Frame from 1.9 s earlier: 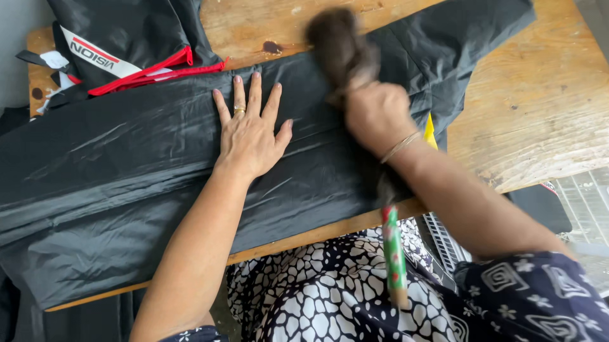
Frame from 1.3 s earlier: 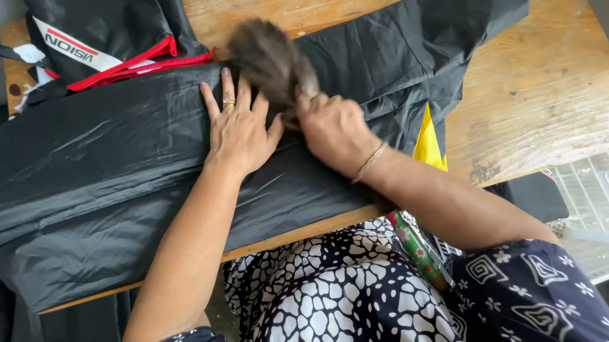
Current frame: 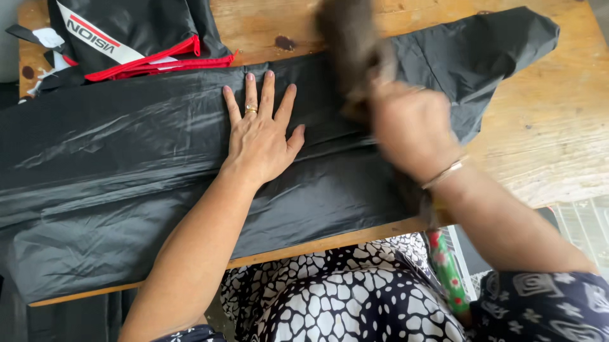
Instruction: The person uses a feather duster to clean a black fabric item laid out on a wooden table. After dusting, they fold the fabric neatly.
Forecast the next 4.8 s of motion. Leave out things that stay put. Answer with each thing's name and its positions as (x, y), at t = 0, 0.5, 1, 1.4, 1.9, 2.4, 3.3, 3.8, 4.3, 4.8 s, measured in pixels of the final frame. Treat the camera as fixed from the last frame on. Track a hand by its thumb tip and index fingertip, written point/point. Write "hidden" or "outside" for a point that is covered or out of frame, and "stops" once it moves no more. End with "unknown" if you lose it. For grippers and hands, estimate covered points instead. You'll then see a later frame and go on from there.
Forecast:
feather duster with green handle: (392, 138) (441, 116) (364, 140) (442, 108) (363, 138) (414, 117) (303, 159) (416, 107) (447, 99) (376, 114)
long black fabric with yellow patch: (252, 163) (248, 166) (253, 160) (254, 161) (259, 162) (256, 156) (267, 153) (275, 154) (312, 142) (314, 145)
left hand: (302, 129)/(292, 89) (301, 126)/(290, 86) (302, 123)/(292, 82) (304, 123)/(295, 82) (305, 125)/(279, 88) (306, 118)/(279, 93) (285, 143)/(270, 112) (299, 147)/(275, 111) (298, 139)/(291, 112) (312, 140)/(275, 90)
right hand: (389, 100)/(388, 96) (447, 85)/(444, 66) (355, 94)/(351, 88) (452, 75)/(452, 69) (357, 93)/(358, 83) (401, 75)/(418, 76) (330, 192)/(311, 156) (416, 136)/(419, 104) (443, 126)/(452, 100) (390, 144)/(385, 113)

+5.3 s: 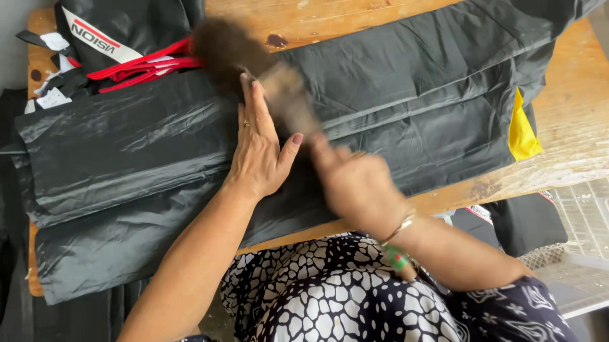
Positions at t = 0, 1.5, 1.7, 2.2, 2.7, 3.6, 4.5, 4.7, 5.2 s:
feather duster with green handle: (306, 133) (362, 103) (344, 115) (368, 100) (397, 103) (395, 100) (464, 85) (368, 111) (421, 91)
long black fabric with yellow patch: (304, 143) (309, 142) (312, 141) (313, 143) (355, 143) (385, 133) (379, 135) stops
left hand: (302, 134)/(255, 82) (311, 141)/(280, 100) (313, 147)/(285, 111) (286, 139)/(252, 106) (341, 139)/(305, 104) (289, 131)/(253, 93) (290, 131)/(253, 92) (289, 131)/(250, 90) (288, 132)/(247, 91)
right hand: (332, 170)/(317, 138) (385, 138)/(370, 104) (370, 150)/(356, 122) (383, 133)/(378, 108) (405, 139)/(407, 107) (404, 124)/(408, 125) (464, 102)/(467, 94) (376, 145)/(375, 119) (421, 124)/(425, 98)

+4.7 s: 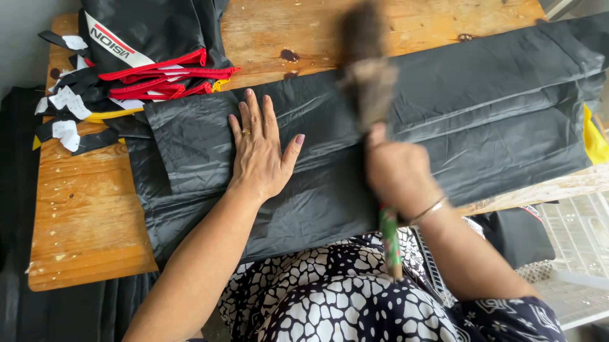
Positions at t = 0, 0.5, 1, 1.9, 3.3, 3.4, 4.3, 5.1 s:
feather duster with green handle: (374, 123) (422, 108) (418, 114) (346, 182) (400, 116) (403, 123) (345, 176) (410, 138)
long black fabric with yellow patch: (385, 144) (385, 145) (385, 148) (381, 157) (378, 165) (378, 164) (381, 162) (383, 159)
left hand: (301, 136)/(266, 98) (300, 138)/(263, 98) (304, 155)/(279, 114) (209, 114)/(200, 97) (242, 120)/(243, 111) (246, 126)/(241, 109) (288, 149)/(237, 111) (284, 153)/(251, 119)
right hand: (380, 155)/(379, 131) (422, 138)/(425, 115) (424, 133)/(429, 126) (382, 201)/(371, 199) (435, 141)/(428, 125) (428, 151)/(421, 135) (381, 200)/(357, 170) (432, 160)/(423, 142)

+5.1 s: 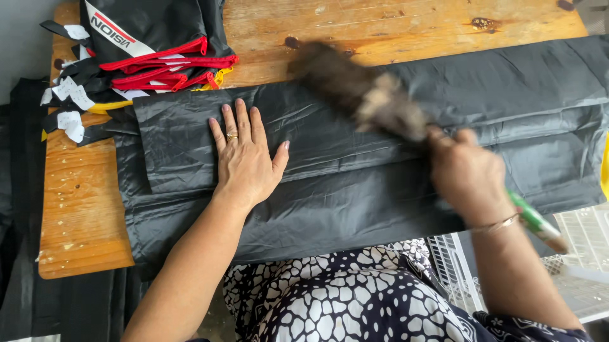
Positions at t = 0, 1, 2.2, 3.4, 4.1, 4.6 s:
feather duster with green handle: (417, 128) (403, 147) (518, 107) (457, 129) (455, 122) (405, 177)
long black fabric with yellow patch: (388, 150) (384, 152) (382, 152) (383, 152) (375, 126) (374, 128)
left hand: (286, 144)/(253, 109) (282, 146)/(253, 110) (298, 164)/(293, 129) (288, 128)/(274, 88) (293, 50)/(283, 46) (254, 65)/(261, 89)
right hand: (439, 151)/(430, 131) (425, 179)/(415, 155) (525, 152)/(518, 109) (486, 164)/(475, 132) (481, 156)/(472, 127) (445, 175)/(419, 165)

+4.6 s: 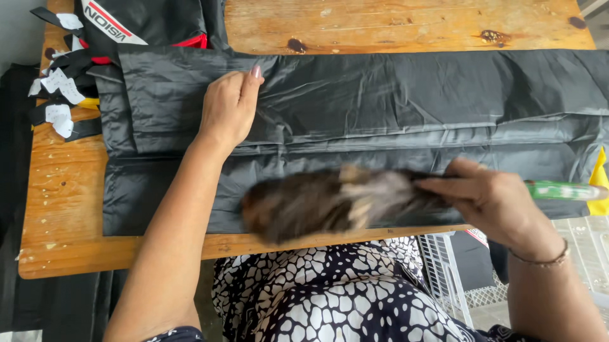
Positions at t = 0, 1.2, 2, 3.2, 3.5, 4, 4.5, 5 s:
feather duster with green handle: (404, 193) (441, 126) (419, 143) (469, 131) (428, 151) (387, 147) (446, 70) (352, 44)
long black fabric with yellow patch: (376, 141) (372, 143) (374, 144) (385, 163) (383, 162) stops
left hand: (255, 69)/(261, 93) (275, 126)/(268, 107) (297, 142)/(274, 112) (315, 180)/(294, 136) (307, 182)/(290, 136) (312, 163)/(281, 121) stops
right hand: (446, 194)/(420, 182) (462, 151)/(452, 131) (444, 174)/(425, 143) (489, 159)/(474, 132) (457, 181)/(436, 153) (422, 176)/(397, 147) (481, 88)/(465, 65) (388, 46)/(368, 35)

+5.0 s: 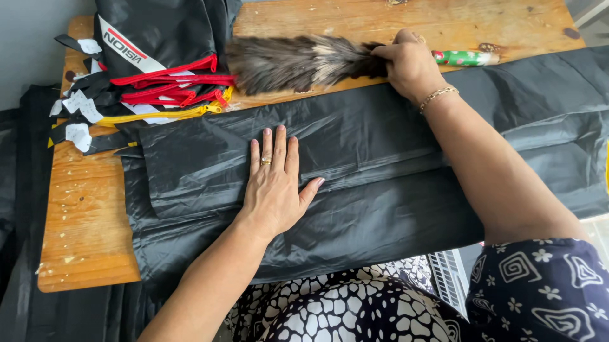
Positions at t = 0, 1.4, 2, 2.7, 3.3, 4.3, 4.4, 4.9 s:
long black fabric with yellow patch: (388, 173) (364, 196) (367, 193) (364, 191) (344, 196) (297, 211) (296, 212) (288, 210)
left hand: (321, 180)/(293, 137) (333, 169)/(313, 131) (339, 179)/(321, 133) (330, 172)/(310, 129) (305, 182)/(288, 139) (357, 158)/(330, 119) (358, 166)/(329, 123) (351, 157)/(340, 110)
right hand: (392, 61)/(372, 51) (338, 181)/(335, 139) (291, 188)/(301, 133) (375, 141)/(399, 95) (370, 147)/(389, 102) (334, 185)/(342, 138) (338, 184)/(346, 136) (347, 170)/(346, 124)

